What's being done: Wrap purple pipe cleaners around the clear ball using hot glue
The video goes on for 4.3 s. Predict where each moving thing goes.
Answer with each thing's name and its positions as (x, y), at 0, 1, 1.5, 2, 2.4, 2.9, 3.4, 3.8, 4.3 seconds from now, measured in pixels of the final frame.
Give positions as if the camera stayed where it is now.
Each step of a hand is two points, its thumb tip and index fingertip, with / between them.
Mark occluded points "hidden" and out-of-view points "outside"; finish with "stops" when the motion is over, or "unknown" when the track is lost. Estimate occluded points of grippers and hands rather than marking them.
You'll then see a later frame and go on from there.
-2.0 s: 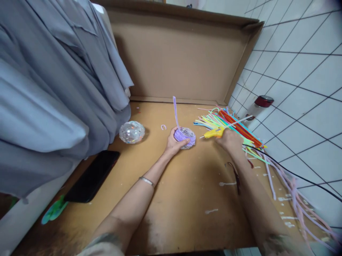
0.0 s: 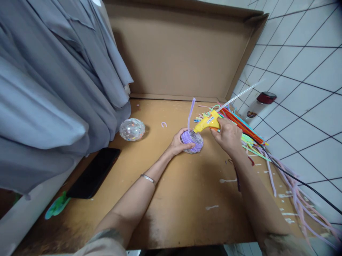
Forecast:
purple pipe cleaner: (191, 114) (194, 115) (194, 115) (193, 114) (191, 114) (192, 113) (211, 128) (218, 126) (217, 129)
yellow hot glue gun: (209, 122) (209, 123) (209, 122) (208, 122) (214, 122) (213, 136) (226, 140) stops
right hand: (212, 128)/(214, 124) (212, 129)/(214, 125) (213, 128)/(214, 124) (213, 129)/(214, 125) (213, 128)/(218, 127) (214, 139)/(220, 138) (198, 131)/(195, 130) (202, 132)/(201, 134) (201, 137)/(200, 137)

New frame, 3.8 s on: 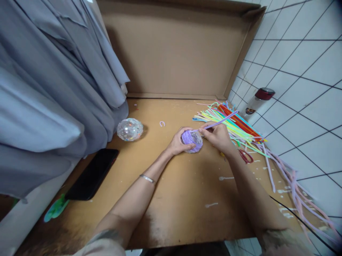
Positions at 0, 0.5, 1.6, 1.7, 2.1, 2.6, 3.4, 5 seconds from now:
purple pipe cleaner: (216, 124) (215, 127) (213, 129) (213, 129) (212, 132) (212, 132) (211, 133) (210, 151)
left hand: (196, 146)/(193, 131) (196, 147)/(192, 131) (195, 146)/(192, 131) (195, 146)/(192, 131) (196, 146)/(192, 131) (194, 140)/(192, 131) (193, 136)/(192, 131) (193, 137)/(191, 131)
right hand: (200, 130)/(199, 132) (199, 135)/(198, 136) (196, 140)/(196, 141) (196, 140)/(196, 141) (195, 140)/(196, 141) stops

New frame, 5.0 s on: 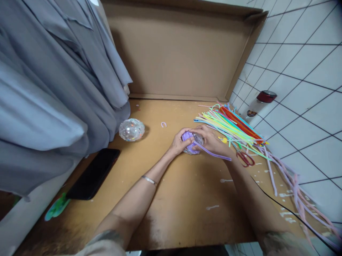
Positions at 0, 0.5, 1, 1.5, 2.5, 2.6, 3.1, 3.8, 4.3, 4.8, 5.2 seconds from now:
purple pipe cleaner: (211, 153) (211, 153) (212, 154) (212, 142) (213, 134) stops
left hand: (194, 139)/(193, 132) (195, 139)/(193, 132) (195, 139)/(193, 132) (194, 138)/(192, 132) (189, 133)/(192, 132) (188, 131)/(192, 132) (189, 130)/(192, 132) (190, 133)/(191, 132) (188, 132)/(192, 132) (188, 134)/(191, 132) (189, 137)/(192, 132)

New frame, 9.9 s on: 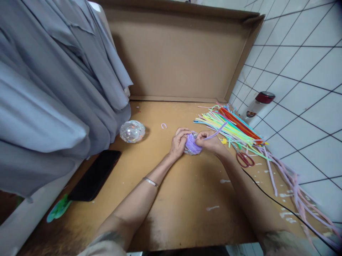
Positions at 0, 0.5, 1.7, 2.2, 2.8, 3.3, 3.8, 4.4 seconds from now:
clear ball wrapped in purple pipe cleaners: (193, 144) (193, 143) (194, 141) (190, 139) (183, 134) (189, 138) (192, 142) (193, 142)
purple pipe cleaner: (214, 135) (214, 134) (217, 134) (208, 134) (182, 115) (190, 121) (202, 125) (204, 127)
yellow hot glue gun: (224, 142) (224, 142) (224, 142) (224, 142) (212, 140) (215, 121) (212, 123) (210, 124)
left hand: (186, 136)/(192, 135) (191, 139)/(192, 133) (202, 151)/(196, 134) (197, 145)/(189, 132) (188, 135)/(177, 127) (194, 141)/(185, 130) (196, 145)/(190, 132) (197, 146)/(191, 132)
right hand: (196, 142)/(198, 143) (197, 141)/(198, 143) (195, 134)/(200, 140) (200, 136)/(199, 136) (214, 144)/(220, 142) (217, 128)/(224, 126) (213, 129)/(219, 129) (212, 131)/(216, 129)

